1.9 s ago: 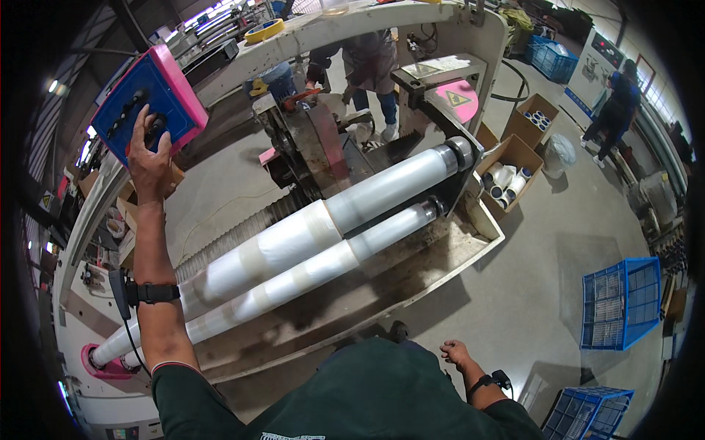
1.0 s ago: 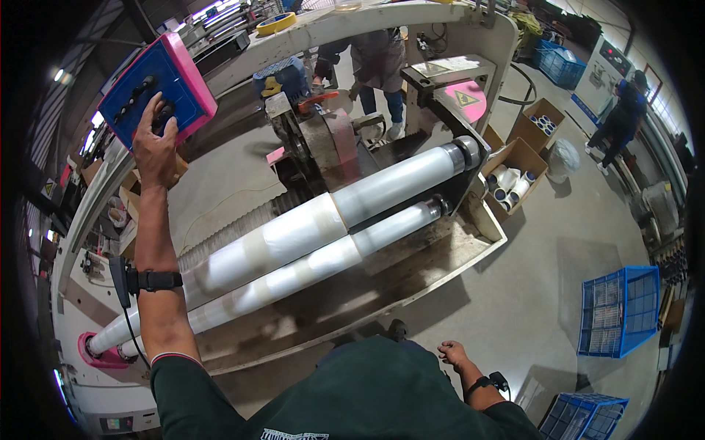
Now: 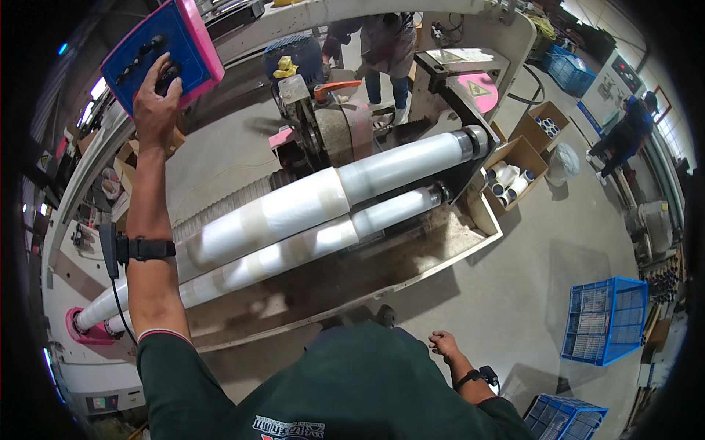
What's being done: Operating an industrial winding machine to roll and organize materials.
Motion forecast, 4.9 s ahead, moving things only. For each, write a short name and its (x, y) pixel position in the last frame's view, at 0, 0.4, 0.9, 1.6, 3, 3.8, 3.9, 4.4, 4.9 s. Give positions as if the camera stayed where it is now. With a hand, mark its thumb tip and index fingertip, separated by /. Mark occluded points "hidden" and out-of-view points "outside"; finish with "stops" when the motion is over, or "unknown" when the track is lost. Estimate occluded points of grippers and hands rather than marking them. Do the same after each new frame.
left hand: (175, 79)/(168, 54) (176, 75)/(164, 50) (175, 76)/(168, 56) (175, 79)/(169, 60) (188, 96)/(183, 72) (179, 69)/(138, 49) (178, 70)/(138, 51) (179, 71)/(136, 49) (179, 72)/(147, 39)

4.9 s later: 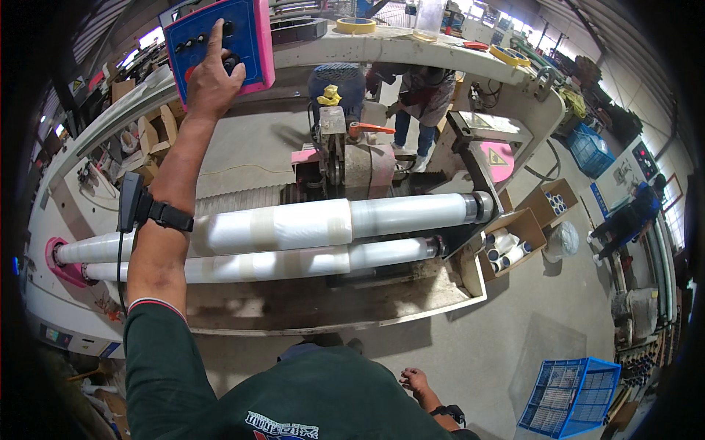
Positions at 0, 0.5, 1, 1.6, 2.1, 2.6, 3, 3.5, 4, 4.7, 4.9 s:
left hand: (238, 65)/(220, 22) (236, 63)/(206, 28) (235, 65)/(206, 30) (219, 100)/(199, 76) (199, 183)/(194, 167) (200, 213)/(197, 200) (206, 215)/(202, 202) (205, 218)/(201, 207) (204, 221)/(200, 209) (196, 160)/(184, 134) (206, 134)/(190, 102)
right hand: (403, 373)/(404, 370) (401, 372)/(402, 370) (402, 376)/(403, 373) (401, 378)/(403, 376) (401, 380)/(403, 378) (404, 378)/(406, 375) (405, 383)/(407, 381) (407, 383)/(408, 380) (407, 383)/(409, 381) (402, 383)/(404, 380) (384, 388)/(386, 385)

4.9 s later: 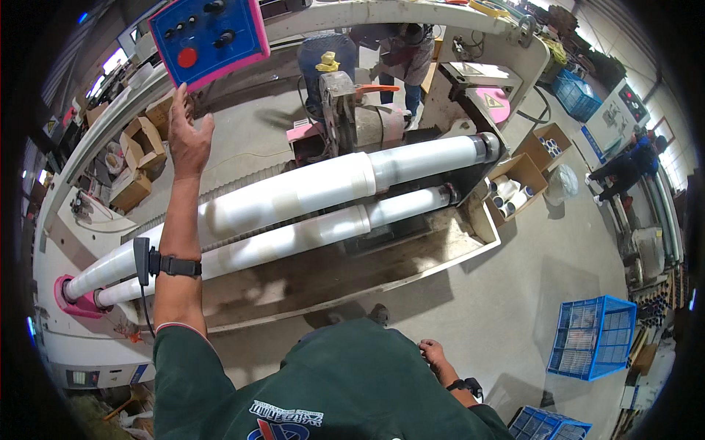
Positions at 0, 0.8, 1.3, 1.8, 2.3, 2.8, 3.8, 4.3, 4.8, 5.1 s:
left hand: (209, 113)/(187, 85) (213, 94)/(194, 60) (210, 93)/(190, 62) (213, 89)/(189, 64) (204, 74)/(176, 54) (241, 40)/(206, 17) (254, 41)/(220, 7) (196, 72)/(175, 67) (224, 35)/(216, 31) (227, 36)/(216, 30)

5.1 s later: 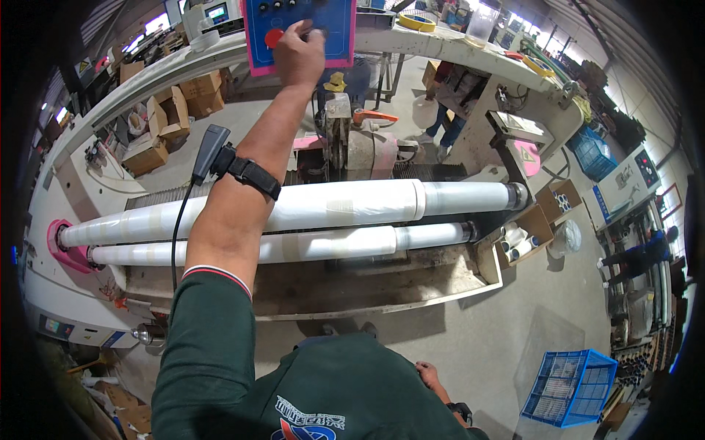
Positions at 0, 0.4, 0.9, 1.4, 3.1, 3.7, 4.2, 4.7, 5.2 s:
left hand: (321, 31)/(310, 21) (331, 34)/(310, 20) (341, 37)/(308, 18) (337, 34)/outside (299, 242)/(293, 219) (281, 392)/(276, 382) (275, 380)/(269, 371) (277, 384)/(272, 377) (279, 383)/(274, 376)
right hand: (415, 366)/(415, 363) (416, 367)/(417, 364) (416, 365)/(417, 363) (417, 364)/(418, 361) (405, 387)/(406, 386) (397, 373)/(399, 369) (393, 375)/(396, 370) stops

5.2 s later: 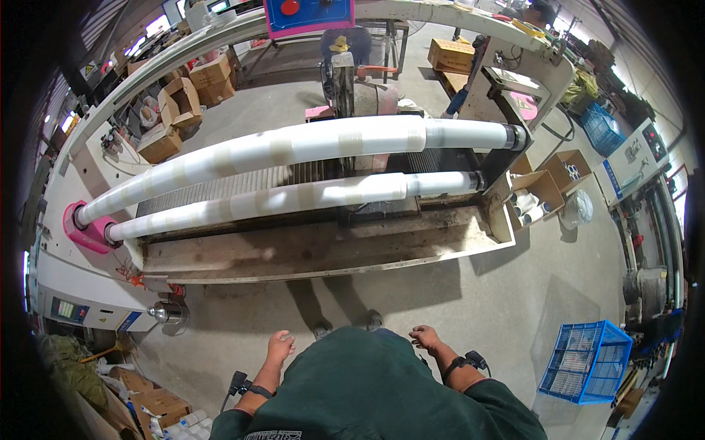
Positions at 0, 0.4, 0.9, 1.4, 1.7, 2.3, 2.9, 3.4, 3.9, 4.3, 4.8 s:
left hand: (293, 339)/(289, 333) (293, 341)/(288, 335) (292, 342)/(288, 337) (288, 346)/(284, 341) (286, 349)/(282, 344) (286, 354)/(281, 349) (288, 351)/(285, 347) stops
right hand: (410, 334)/(412, 331) (409, 336)/(412, 334) (409, 337)/(412, 334) (433, 255)/(441, 243) (431, 175)/(445, 147) (396, 145)/(389, 114) (391, 143)/(383, 116) (395, 141)/(386, 112) (394, 143)/(384, 111) (390, 136)/(383, 112) (393, 138)/(382, 113)

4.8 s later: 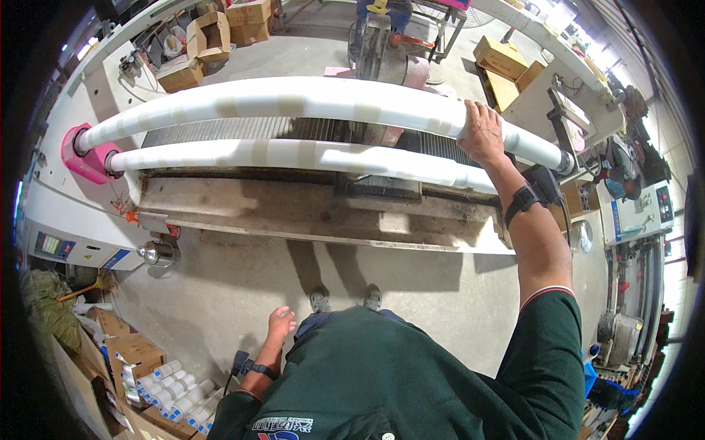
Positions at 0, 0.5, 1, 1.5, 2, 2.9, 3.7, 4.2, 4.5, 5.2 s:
white film roll section: (478, 123) (478, 123) (484, 127) (483, 127) (488, 130) (494, 132) stops
white film roll section: (410, 108) (410, 108) (410, 108) (422, 111) (422, 111) stops
left hand: (292, 314)/(289, 309) (292, 312)/(288, 307) (287, 309)/(283, 304) (269, 306)/(267, 301) (257, 312)/(255, 308) (247, 315)/(245, 309) (225, 303)/(224, 298) (220, 307)/(220, 302) stops
right hand: (472, 128)/(470, 102) (468, 136)/(470, 99) (462, 136)/(470, 100) (424, 128)/(425, 90) (437, 128)/(441, 94) (413, 188)/(435, 158) (353, 320)/(364, 313) (348, 315)/(358, 307) (349, 317)/(359, 310) (352, 292)/(363, 284)

